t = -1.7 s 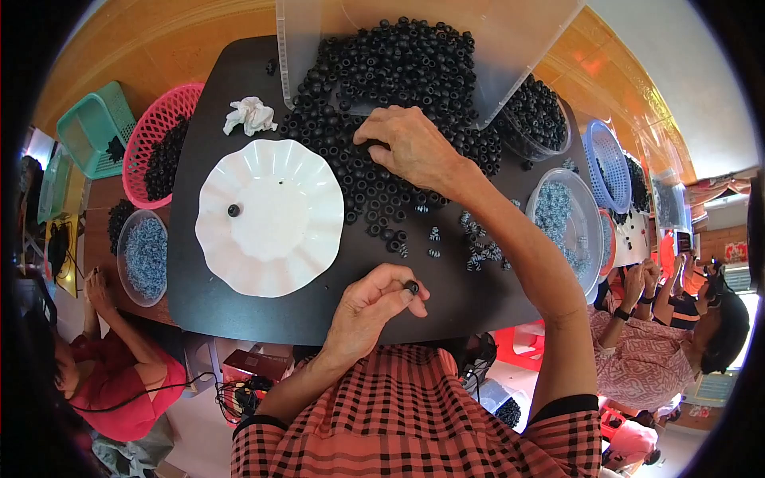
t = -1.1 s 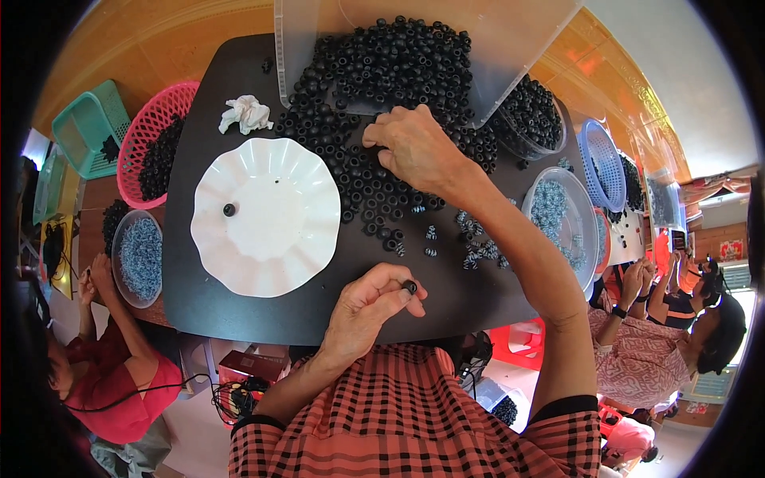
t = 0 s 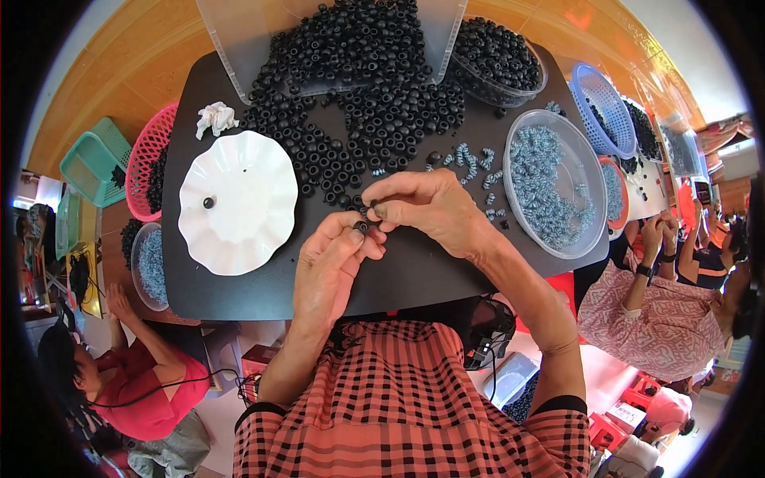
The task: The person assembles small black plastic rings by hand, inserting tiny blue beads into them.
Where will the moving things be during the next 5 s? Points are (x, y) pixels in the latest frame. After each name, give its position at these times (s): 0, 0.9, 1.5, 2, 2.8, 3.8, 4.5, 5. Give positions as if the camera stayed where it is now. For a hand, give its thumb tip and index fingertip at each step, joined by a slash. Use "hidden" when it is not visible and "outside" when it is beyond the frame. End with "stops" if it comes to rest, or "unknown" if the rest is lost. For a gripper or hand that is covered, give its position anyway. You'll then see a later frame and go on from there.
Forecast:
black plastic ring: (361, 227) (365, 225) (368, 231) (372, 231) (380, 231) (386, 233) hidden hidden
small black plastic plug: (372, 207) (376, 227) (376, 233) hidden hidden hidden hidden hidden
left hand: (354, 232)/(367, 220) (353, 228)/(371, 219) (362, 235)/(375, 225) (364, 236)/(380, 222) (366, 237)/(383, 224) (368, 234)/(385, 225) (363, 246)/(379, 237) (370, 249)/(386, 245)
right hand: (381, 209)/(367, 202) (386, 224)/(377, 215) (388, 232)/(376, 223) (388, 233)/(374, 220) (385, 240)/(375, 203) (384, 241)/(382, 210) (479, 68)/(484, 53) (367, 131)/(356, 123)

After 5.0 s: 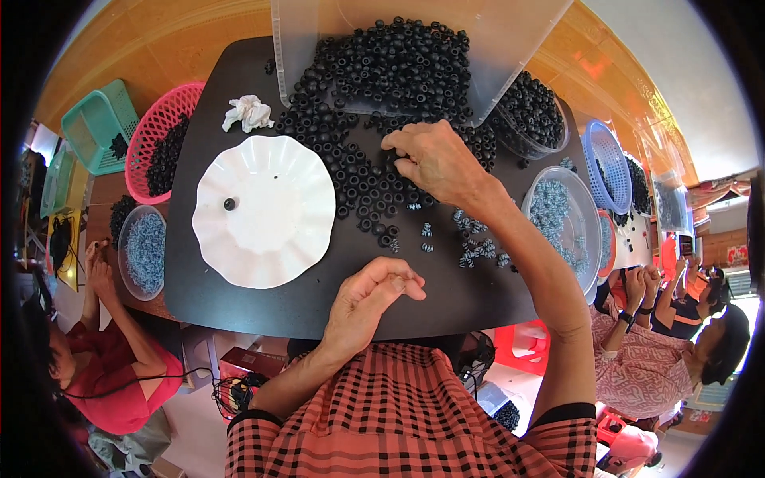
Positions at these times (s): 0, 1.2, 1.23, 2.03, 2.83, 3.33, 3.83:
black plastic ring: hidden hidden hidden hidden (415, 273) (421, 302) (408, 288)
left hand: (397, 279)/(412, 276) (396, 278)/(412, 276) (396, 278)/(411, 276) (382, 269)/(401, 266) (396, 268)/(421, 264) (412, 304)/(428, 301) (397, 289)/(415, 285)
right hand: (402, 160)/(393, 150) (383, 169)/(378, 155) (385, 169)/(379, 154) (400, 230)/(384, 203) (416, 283)/(418, 264) (436, 268)/(434, 258) (442, 207)/(437, 203)

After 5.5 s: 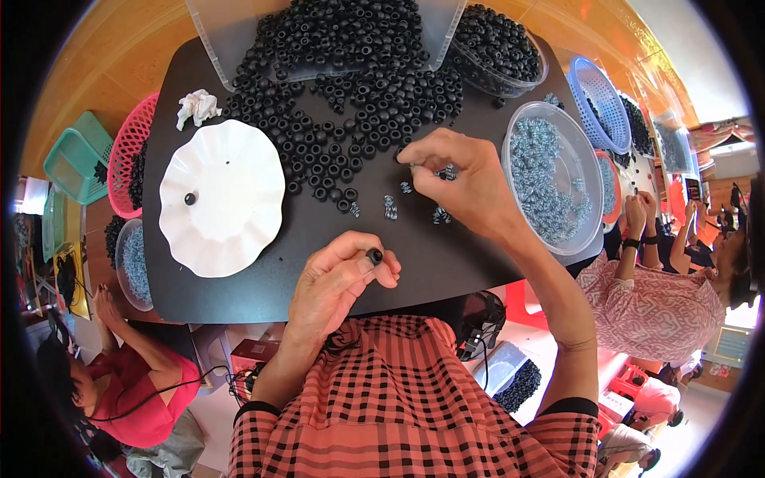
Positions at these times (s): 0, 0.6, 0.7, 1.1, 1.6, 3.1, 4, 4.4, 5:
black plastic ring: (374, 256) (375, 235) (373, 234) (375, 237) (377, 233) (386, 243) (371, 232) (369, 232) (376, 234)
tiny blue coiled bead: (410, 165) (383, 240) (383, 240) (384, 240) hidden hidden hidden hidden hidden
left hand: (364, 258)/(383, 248) (363, 239)/(381, 226) (363, 239)/(379, 226) (368, 243)/(380, 228) (373, 239)/(385, 226) (377, 250)/(394, 239) (361, 239)/(379, 231) (359, 239)/(375, 227) (369, 241)/(382, 229)
right hand: (418, 176)/(408, 166) (388, 243)/(387, 231) (394, 238)/(388, 229) (398, 238)/(388, 230) (393, 235)/(386, 226) (358, 119)/(350, 113) (399, 234)/(390, 228) (392, 237)/(385, 232) (395, 235)/(385, 226)

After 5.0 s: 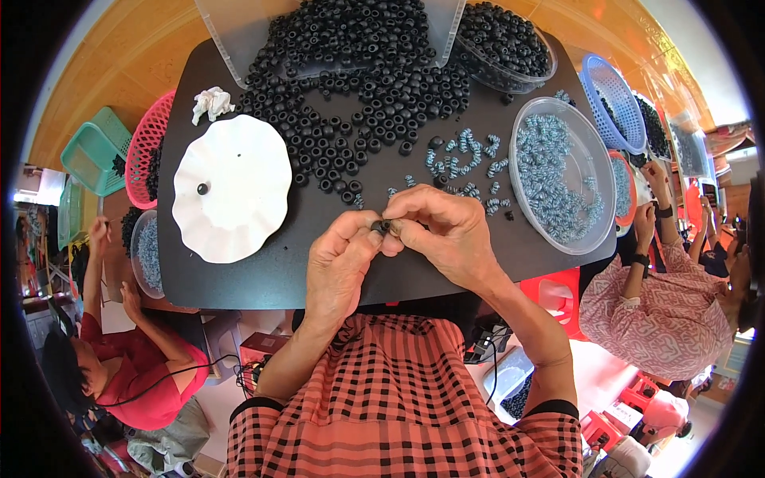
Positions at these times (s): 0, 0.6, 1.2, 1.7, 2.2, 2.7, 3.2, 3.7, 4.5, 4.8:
left hand: (372, 233)/(385, 221) (374, 232)/(383, 216) (376, 232)/(387, 207) (372, 231)/(388, 211) (371, 227)/(392, 211) (373, 218)/(394, 206) (369, 217)/(391, 210) (364, 212)/(393, 212) (367, 220)/(392, 210) (367, 221)/(391, 215)
right hand: (397, 228)/(387, 218) (393, 232)/(389, 219) (396, 230)/(385, 211) (388, 235)/(384, 202) (388, 231)/(386, 201) (388, 226)/(387, 196) (387, 227)/(386, 198) (388, 233)/(383, 208) (391, 236)/(384, 208) (386, 239)/(378, 212)

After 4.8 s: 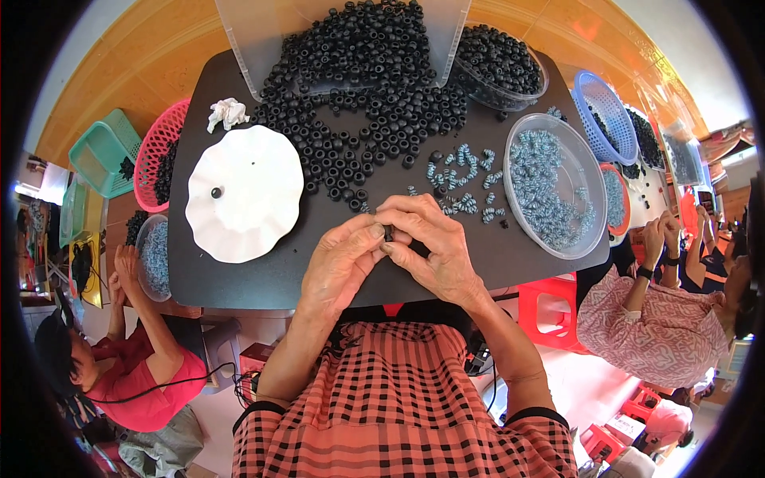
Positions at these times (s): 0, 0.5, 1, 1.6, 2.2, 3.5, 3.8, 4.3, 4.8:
black plastic ring: (387, 232) (391, 230) (391, 225) (413, 218) hidden hidden hidden hidden hidden
black plastic ring: hidden hidden hidden hidden hidden (371, 204) (371, 216) (380, 227) (394, 257)
left hand: (372, 228)/(394, 223) (374, 223)/(399, 229) (375, 221)/(397, 224) (357, 226)/(387, 229) (386, 247)/(407, 251) (364, 227)/(382, 216) (357, 222)/(369, 204) (363, 228)/(387, 216) (376, 255)/(399, 244)
right hand: (388, 245)/(382, 219) (388, 243)/(383, 213) (388, 239)/(384, 210) (410, 227)/(409, 206) (451, 94)/(448, 80) (387, 209)/(382, 197) (389, 230)/(383, 221) (390, 240)/(382, 214) (395, 264)/(386, 239)

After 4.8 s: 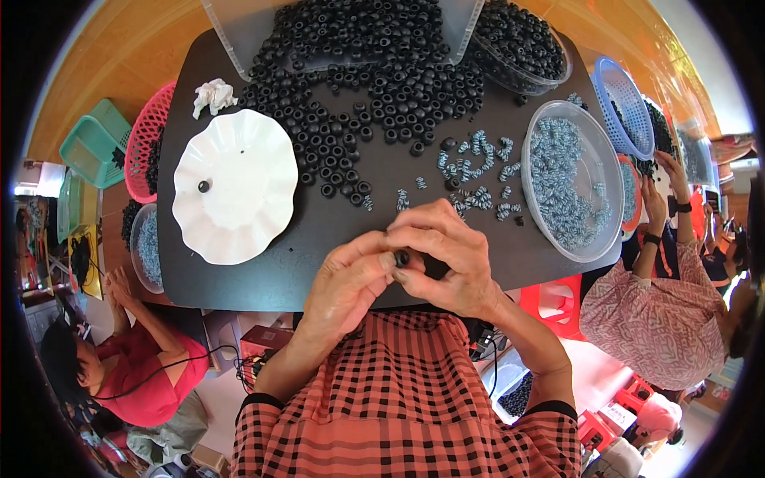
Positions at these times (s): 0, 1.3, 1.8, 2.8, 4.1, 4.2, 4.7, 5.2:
black plastic ring: (400, 257) (376, 253) (376, 226) (387, 226) (380, 235) (382, 235) (379, 237) (375, 229)
tiny blue coiled bead: (368, 203) (373, 193) (383, 218) hidden hidden hidden hidden hidden
left hand: (381, 254)/(406, 241) (365, 256)/(382, 243) (365, 232)/(385, 219) (384, 236)/(389, 216) (369, 239)/(380, 224) (376, 246)/(384, 228) (376, 246)/(384, 230) (371, 231)/(385, 215)
right hand: (401, 264)/(392, 239) (388, 199)/(381, 184) (397, 220)/(383, 208) (400, 232)/(396, 218) (377, 120)/(361, 110) (354, 94)/(342, 90) (364, 131)/(361, 124) (400, 235)/(384, 219)

